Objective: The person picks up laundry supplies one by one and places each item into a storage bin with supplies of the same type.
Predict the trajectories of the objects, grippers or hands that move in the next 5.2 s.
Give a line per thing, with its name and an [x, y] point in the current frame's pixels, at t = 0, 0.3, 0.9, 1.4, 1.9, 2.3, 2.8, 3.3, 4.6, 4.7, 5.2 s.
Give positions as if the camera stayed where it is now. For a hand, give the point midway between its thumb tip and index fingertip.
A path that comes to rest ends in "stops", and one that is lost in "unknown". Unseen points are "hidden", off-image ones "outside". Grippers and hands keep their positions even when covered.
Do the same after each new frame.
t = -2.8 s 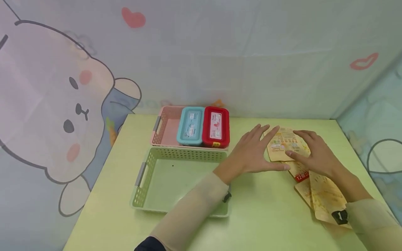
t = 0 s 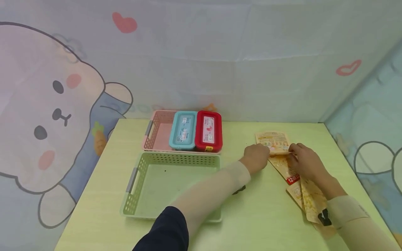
yellow pouch with red strip: [274, 144] [279, 142] [280, 141] [282, 141] [284, 135] [283, 124] [280, 116] [276, 114] [258, 113] [256, 114] [243, 122]
left hand: [257, 158] [256, 148] [255, 143] [257, 142] [255, 136] [257, 125] [252, 117] [247, 116] [229, 118] [227, 119] [216, 126]
right hand: [281, 153] [285, 145] [286, 140] [285, 142] [290, 135] [291, 127] [290, 123] [286, 122] [270, 119] [268, 119] [256, 125]

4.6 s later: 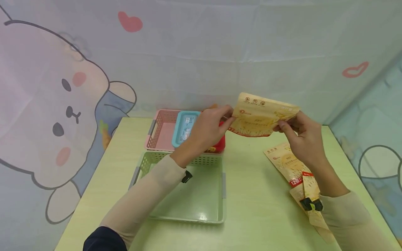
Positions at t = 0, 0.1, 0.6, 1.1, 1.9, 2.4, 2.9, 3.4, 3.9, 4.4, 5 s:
yellow pouch with red strip: [261, 116] [260, 116] [246, 124] [234, 129] [210, 144] [201, 152] [199, 163] [200, 170] [198, 177] [195, 182] [194, 184]
left hand: [232, 119] [230, 120] [219, 127] [208, 134] [187, 149] [180, 155] [180, 163] [183, 163] [181, 169] [177, 175] [179, 174]
right hand: [272, 121] [270, 121] [259, 127] [248, 130] [225, 144] [217, 151] [215, 158] [216, 163] [214, 168] [212, 164] [205, 176]

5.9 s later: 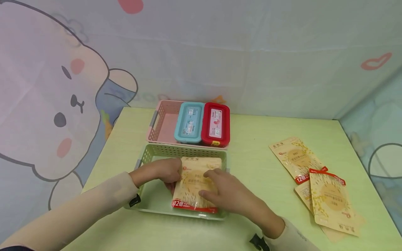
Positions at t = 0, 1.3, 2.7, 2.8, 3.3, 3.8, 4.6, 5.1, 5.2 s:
left hand: [178, 179] [183, 181] [185, 185] [184, 185] [185, 184] [185, 185] [185, 184] stops
right hand: [201, 182] [198, 193] [197, 192] stops

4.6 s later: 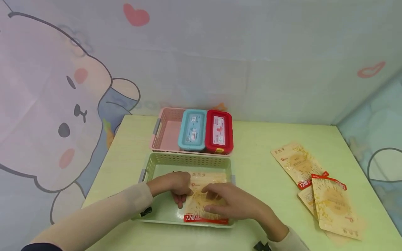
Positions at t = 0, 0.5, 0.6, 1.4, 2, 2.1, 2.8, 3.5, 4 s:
left hand: [189, 192] [189, 191] [189, 189] [211, 169] [225, 144] [227, 140] [243, 127] [255, 123] [264, 124]
right hand: [202, 199] [203, 197] [203, 197] [215, 187] [229, 173] [232, 170] [257, 148] [273, 136] [282, 127]

